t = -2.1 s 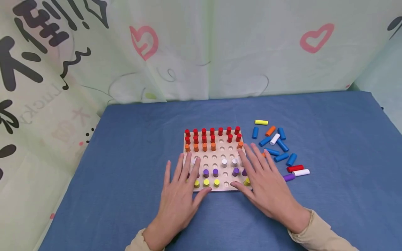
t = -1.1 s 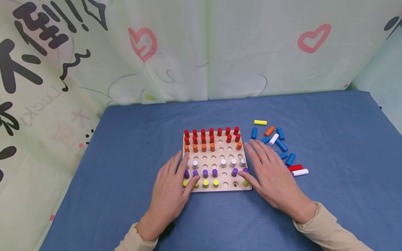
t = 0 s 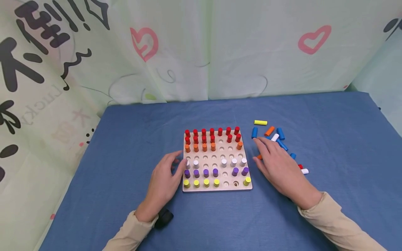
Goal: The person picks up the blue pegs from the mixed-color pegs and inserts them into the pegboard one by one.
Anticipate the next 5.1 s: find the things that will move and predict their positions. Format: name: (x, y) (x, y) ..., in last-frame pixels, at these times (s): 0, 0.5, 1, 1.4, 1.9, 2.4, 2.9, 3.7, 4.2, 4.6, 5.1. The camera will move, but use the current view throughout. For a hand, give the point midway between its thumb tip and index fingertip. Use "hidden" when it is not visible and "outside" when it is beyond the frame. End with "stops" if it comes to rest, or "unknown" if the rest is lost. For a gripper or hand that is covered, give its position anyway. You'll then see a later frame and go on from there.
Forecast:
blue peg: (271, 151) (271, 151) (271, 151) (271, 151) (269, 151) (269, 150) (268, 149) (268, 147) (266, 143) (264, 139) (260, 137)
right hand: (258, 151) (264, 151) (268, 152) (271, 152) (271, 151) (271, 150) (271, 150) (271, 148) (269, 144) (265, 142) (262, 140)

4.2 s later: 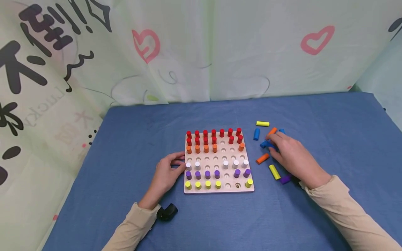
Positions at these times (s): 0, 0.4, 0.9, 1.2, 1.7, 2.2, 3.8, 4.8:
blue peg: (268, 144) (266, 141) (262, 139) (259, 139) (254, 138) (246, 137) (228, 140) (217, 143)
right hand: (271, 145) (268, 143) (264, 141) (262, 141) (256, 141) (247, 141) (230, 143) (221, 144)

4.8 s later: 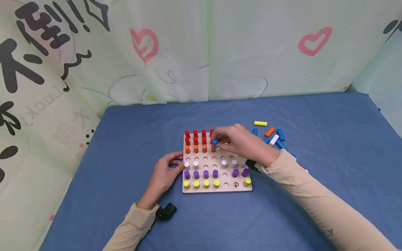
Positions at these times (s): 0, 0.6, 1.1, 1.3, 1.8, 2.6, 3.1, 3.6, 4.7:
blue peg: (215, 142) (206, 146) (199, 148) (198, 148) (194, 149) (186, 155) stops
right hand: (220, 144) (211, 147) (205, 149) (203, 149) (199, 150) (192, 156) stops

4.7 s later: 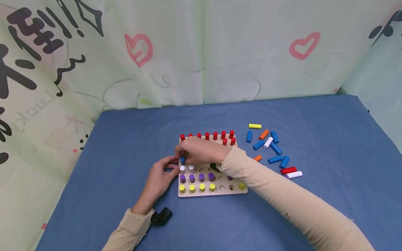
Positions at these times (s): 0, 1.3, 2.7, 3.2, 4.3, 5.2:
right hand: (187, 161) (202, 154) (235, 152) (243, 150) (255, 146) (258, 146)

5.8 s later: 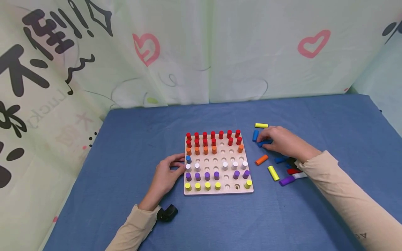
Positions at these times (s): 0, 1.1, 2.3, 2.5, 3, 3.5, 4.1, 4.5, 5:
blue peg: (263, 143) (259, 140) (252, 135) (250, 134) (243, 134) (237, 134) (229, 136) (224, 139) (220, 141)
right hand: (263, 145) (262, 142) (255, 137) (254, 137) (248, 136) (241, 137) (233, 139) (228, 141) (224, 142)

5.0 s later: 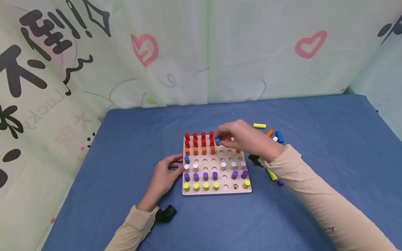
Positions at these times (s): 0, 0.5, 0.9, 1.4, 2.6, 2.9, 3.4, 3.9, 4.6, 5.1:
blue peg: (218, 141) (212, 144) (207, 145) (202, 148) (198, 154) (196, 155) (195, 157) stops
right hand: (222, 142) (216, 144) (212, 146) (207, 148) (202, 155) (201, 157) (199, 159) (199, 161) (199, 160) (203, 157)

